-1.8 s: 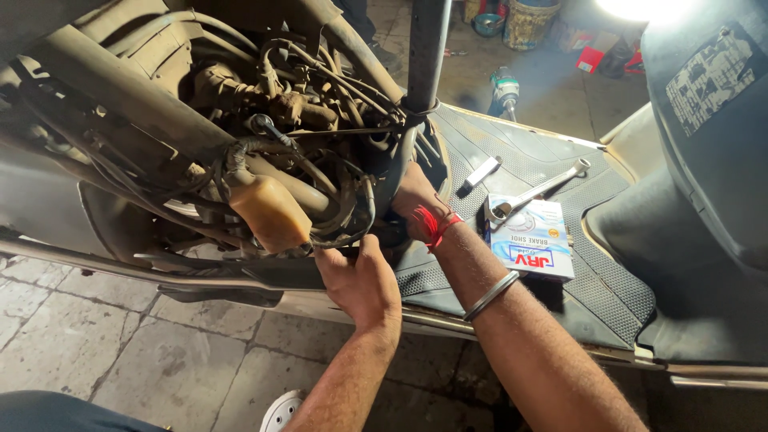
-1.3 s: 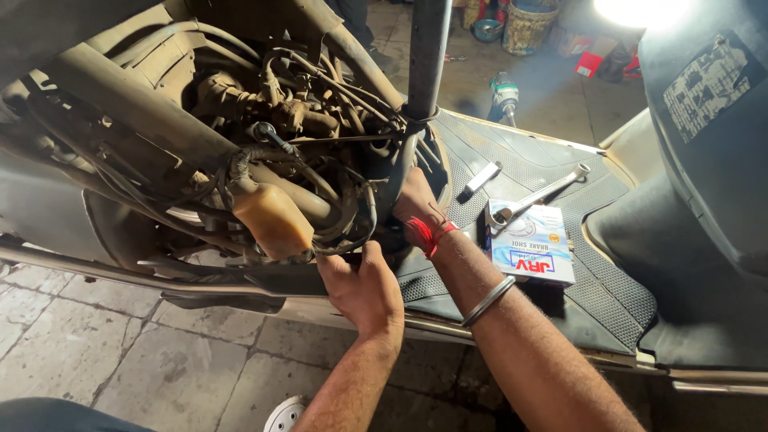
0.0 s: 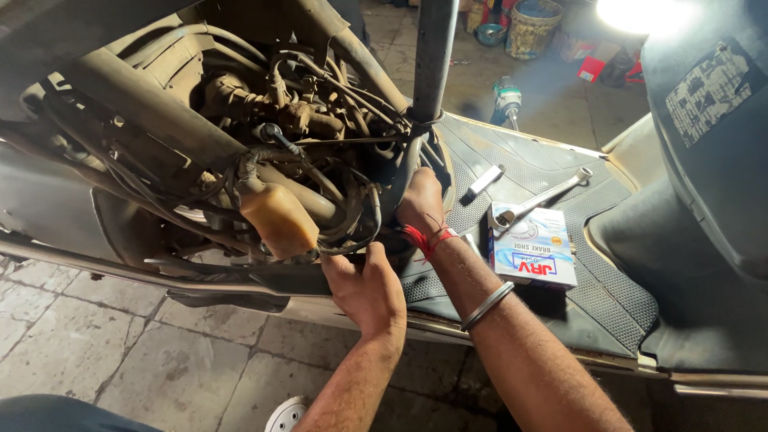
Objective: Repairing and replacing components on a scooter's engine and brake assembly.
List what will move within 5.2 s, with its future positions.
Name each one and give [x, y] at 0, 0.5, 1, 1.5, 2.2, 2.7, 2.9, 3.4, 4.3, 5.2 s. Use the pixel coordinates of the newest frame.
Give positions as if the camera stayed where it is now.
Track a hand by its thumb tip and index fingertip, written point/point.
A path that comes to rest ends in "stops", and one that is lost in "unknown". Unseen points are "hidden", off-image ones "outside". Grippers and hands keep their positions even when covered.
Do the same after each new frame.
right hand: [380, 182]/[390, 189] [374, 183]/[374, 183] [369, 185]/[371, 178] [375, 185]/[374, 186] [378, 188]/[387, 192] [369, 187]/[370, 179] [377, 188]/[385, 191] [369, 187]/[372, 175] [377, 189]/[382, 188] [375, 190]/[381, 191]

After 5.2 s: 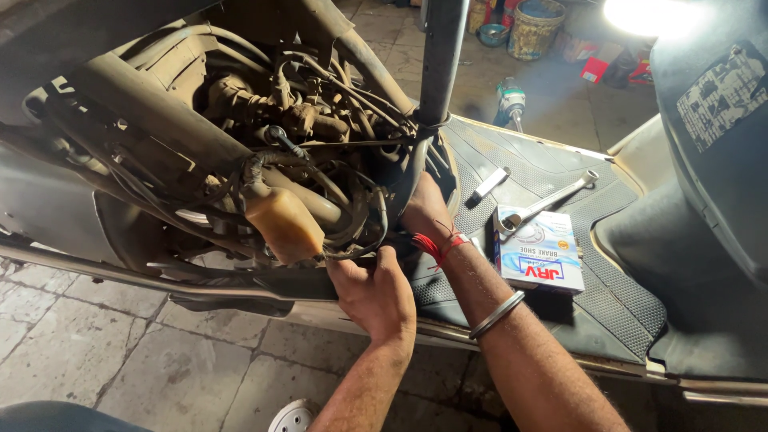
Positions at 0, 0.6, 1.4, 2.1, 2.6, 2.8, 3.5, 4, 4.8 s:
metal tubular socket spanner: [478, 246] [478, 246] [478, 246] [495, 283] [423, 208] [418, 208] [409, 210] hidden hidden
left hand: [384, 248]/[348, 240] [385, 249]/[348, 237] [384, 246]/[346, 235] [386, 241]/[348, 233] [390, 246]/[346, 233] [387, 244]/[339, 235] [384, 245]/[328, 239] [384, 250]/[332, 237] [387, 248]/[334, 235]
right hand: [378, 191]/[385, 192] [382, 192]/[390, 194] [380, 191]/[386, 185] [460, 255]/[478, 238] [421, 186]/[414, 189] [415, 195]/[412, 194] [402, 206]/[395, 205] [398, 222]/[396, 216] [393, 212]/[392, 204]

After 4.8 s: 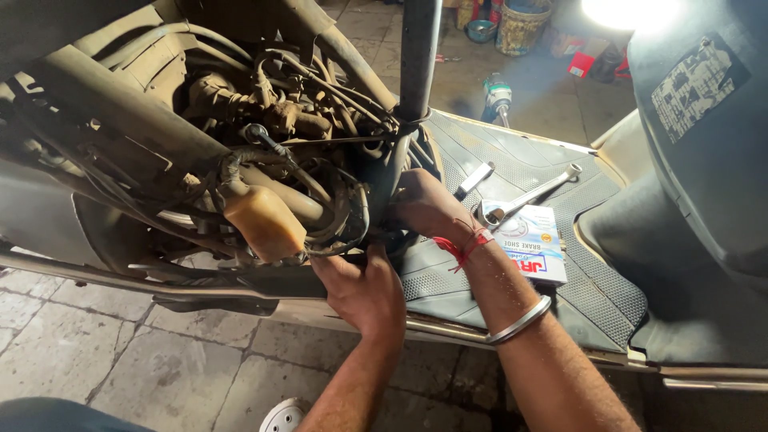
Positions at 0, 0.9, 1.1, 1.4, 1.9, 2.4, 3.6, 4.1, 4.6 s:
metal tubular socket spanner: hidden [404, 215] [406, 213] [411, 209] [421, 202] [435, 192] [485, 222] stops
left hand: [374, 245]/[321, 233] [380, 249]/[327, 230] [387, 255]/[323, 234] [462, 266]/[440, 250] [348, 198]/[359, 186] [340, 183]/[339, 196] [291, 177]/[315, 177] [290, 176]/[320, 184] [289, 181]/[321, 186]
right hand: [381, 209]/[379, 201] [384, 198]/[385, 191] [381, 192]/[380, 185] [377, 205]/[369, 197] [388, 203]/[383, 199] [442, 202]/[433, 194] [358, 190]/[354, 179] [361, 187]/[361, 195] [360, 193]/[359, 198]

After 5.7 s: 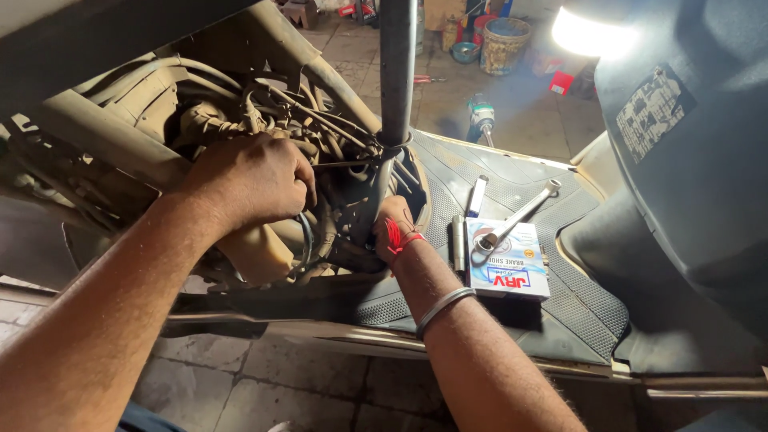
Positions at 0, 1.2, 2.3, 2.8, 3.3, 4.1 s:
right hand: [360, 200]/[354, 204] [359, 199]/[353, 203] [373, 218]/[354, 208] [366, 226]/[343, 214] [361, 225]/[344, 218] [361, 228]/[349, 216]

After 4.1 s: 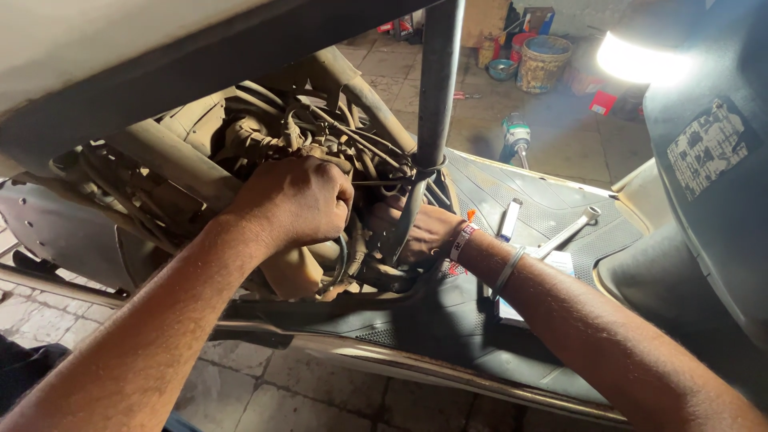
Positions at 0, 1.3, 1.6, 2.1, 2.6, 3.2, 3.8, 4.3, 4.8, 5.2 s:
right hand: [394, 240]/[383, 229] [395, 239]/[379, 225] [396, 248]/[381, 235] [400, 243]/[377, 228] [392, 247]/[371, 230] [413, 248]/[397, 226] [485, 287]/[487, 279] [437, 257]/[416, 239] [423, 256]/[434, 260] [382, 244]/[380, 240]

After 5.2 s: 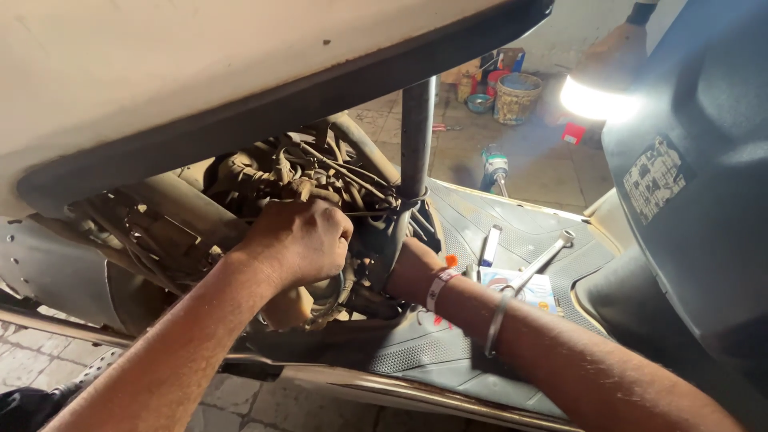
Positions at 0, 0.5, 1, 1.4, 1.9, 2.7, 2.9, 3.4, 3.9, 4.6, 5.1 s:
left hand: [332, 237]/[342, 246] [334, 236]/[340, 249] [331, 233]/[331, 249] [330, 234]/[328, 249] [332, 235]/[335, 247] [334, 233]/[334, 247] [336, 236]/[332, 246] [345, 239]/[327, 245] [350, 240]/[334, 237] [354, 245]/[330, 235] [359, 244]/[330, 232]

